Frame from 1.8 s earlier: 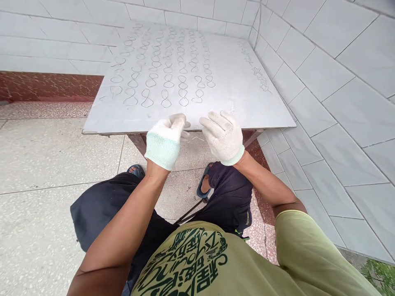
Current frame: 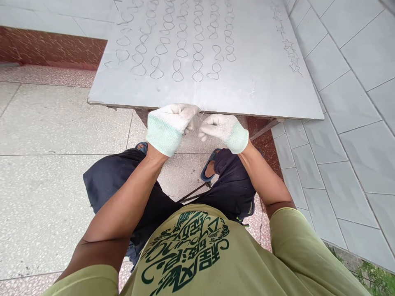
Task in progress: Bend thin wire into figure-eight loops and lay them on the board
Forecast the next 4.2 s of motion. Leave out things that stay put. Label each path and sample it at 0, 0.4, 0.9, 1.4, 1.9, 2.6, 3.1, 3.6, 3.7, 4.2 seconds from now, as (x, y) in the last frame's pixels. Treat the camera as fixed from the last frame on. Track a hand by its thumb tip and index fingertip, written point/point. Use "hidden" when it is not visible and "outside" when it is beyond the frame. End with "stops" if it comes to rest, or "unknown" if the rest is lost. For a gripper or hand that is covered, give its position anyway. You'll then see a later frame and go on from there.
left hand: (196, 107)/(194, 118) (193, 93)/(196, 118) (193, 102)/(190, 124) (193, 100)/(192, 127) (204, 126)/(198, 132) (203, 124)/(193, 140) (204, 128)/(193, 138) (201, 129)/(191, 138) (203, 129)/(193, 137) (204, 133)/(188, 141)
right hand: (195, 129)/(201, 133) (193, 125)/(198, 131) (193, 125)/(197, 131) (195, 121)/(202, 130) (202, 118)/(205, 128) (200, 120)/(203, 130) (199, 124)/(202, 132) stops

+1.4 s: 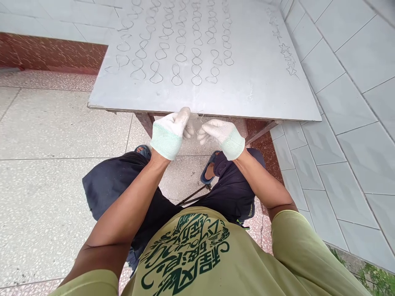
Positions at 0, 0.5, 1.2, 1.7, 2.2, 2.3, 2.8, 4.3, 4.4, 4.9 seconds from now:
star-shaped thin wire: (197, 120) (201, 115) (200, 119) (199, 123) (201, 122) (201, 122) (199, 123) (200, 126) (202, 125) (198, 131)
left hand: (192, 103)/(191, 129) (204, 129)/(197, 135) (202, 127)/(192, 143) (203, 131)/(193, 141) (201, 132)/(190, 140) (202, 132)/(192, 139) (203, 135)/(187, 144) (201, 139)/(193, 147) (201, 135)/(193, 148) (201, 134)/(187, 149)
right hand: (194, 124)/(201, 133) (201, 121)/(204, 131) (199, 123)/(202, 132) (198, 127)/(202, 134) (199, 126)/(202, 134) (199, 125)/(202, 134) (200, 126)/(200, 134) (201, 135)/(199, 142) stops

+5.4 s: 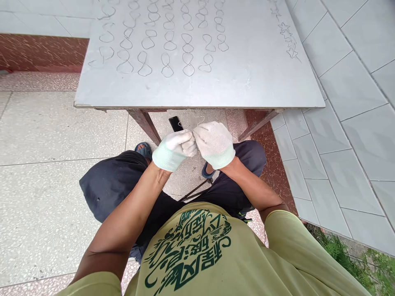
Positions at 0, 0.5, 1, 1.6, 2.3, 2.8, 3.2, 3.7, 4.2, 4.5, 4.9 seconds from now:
star-shaped thin wire: (192, 125) (187, 134) (195, 136) (193, 134) (193, 122) (195, 121) (195, 121) (194, 122) (194, 123) (193, 123) (187, 122)
left hand: (199, 132)/(182, 146) (198, 138)/(175, 150) (194, 138)/(191, 145) (196, 139)/(193, 148) (187, 135)/(190, 143) (188, 132)/(190, 136) (190, 137)/(193, 139) (187, 138)/(191, 144) (188, 141)/(193, 142) (191, 140)/(189, 136) (188, 133)/(186, 136)
right hand: (195, 133)/(195, 139) (196, 140)/(194, 144) (202, 132)/(199, 136) (199, 135)/(197, 137) (199, 133)/(197, 137) (199, 131)/(199, 136) (201, 132)/(199, 135) (196, 133)/(197, 138) (197, 133)/(198, 138) (197, 134)/(197, 138) (194, 135)/(186, 131)

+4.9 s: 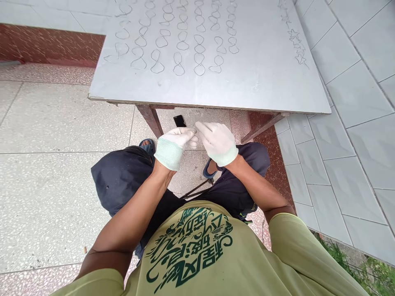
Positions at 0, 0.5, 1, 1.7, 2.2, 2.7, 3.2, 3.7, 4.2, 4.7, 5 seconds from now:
star-shaped thin wire: (195, 120) (196, 121) (186, 112) (179, 119) (182, 121) (182, 123) (183, 127) (182, 120) (185, 123) stops
left hand: (196, 131)/(193, 134) (193, 132)/(193, 137) (188, 120)/(181, 130) (184, 125)/(172, 135) (188, 127)/(177, 133) (189, 129)/(178, 135) (187, 132)/(179, 135) (190, 126)/(183, 132) (185, 121)/(182, 126) (183, 126)/(185, 128) (185, 129)/(184, 132)
right hand: (201, 133)/(193, 128) (194, 127)/(197, 134) (183, 122)/(189, 129) (183, 126)/(186, 131) (187, 127)/(189, 131) (187, 129)/(189, 133) (187, 131)/(189, 136) (184, 124)/(191, 132) (185, 124)/(190, 129) (181, 128)/(186, 134) (182, 129)/(187, 135)

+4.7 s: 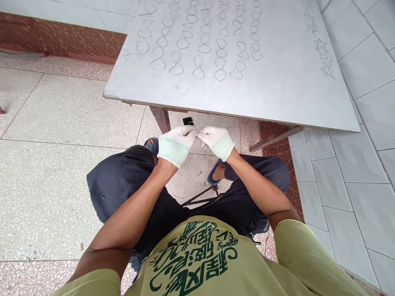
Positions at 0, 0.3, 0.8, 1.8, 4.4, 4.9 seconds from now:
star-shaped thin wire: (196, 127) (197, 129) (202, 127) (265, 103) (337, 85) (337, 85)
left hand: (196, 132)/(198, 134) (198, 134)/(197, 138) (193, 134)/(200, 125) (191, 132)/(194, 129) unknown
right hand: (194, 133)/(198, 140) (194, 134)/(200, 141) (201, 129)/(203, 135) (255, 111)/(256, 120) unknown

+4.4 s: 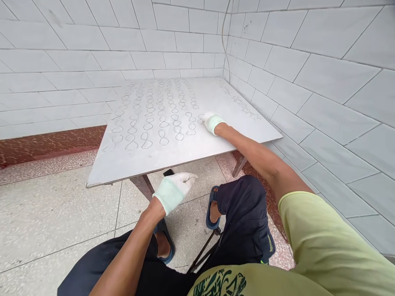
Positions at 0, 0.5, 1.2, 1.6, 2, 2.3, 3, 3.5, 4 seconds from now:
figure-eight thin wire: hidden hidden (186, 156) (165, 166) (168, 175) (169, 178) (160, 181) stops

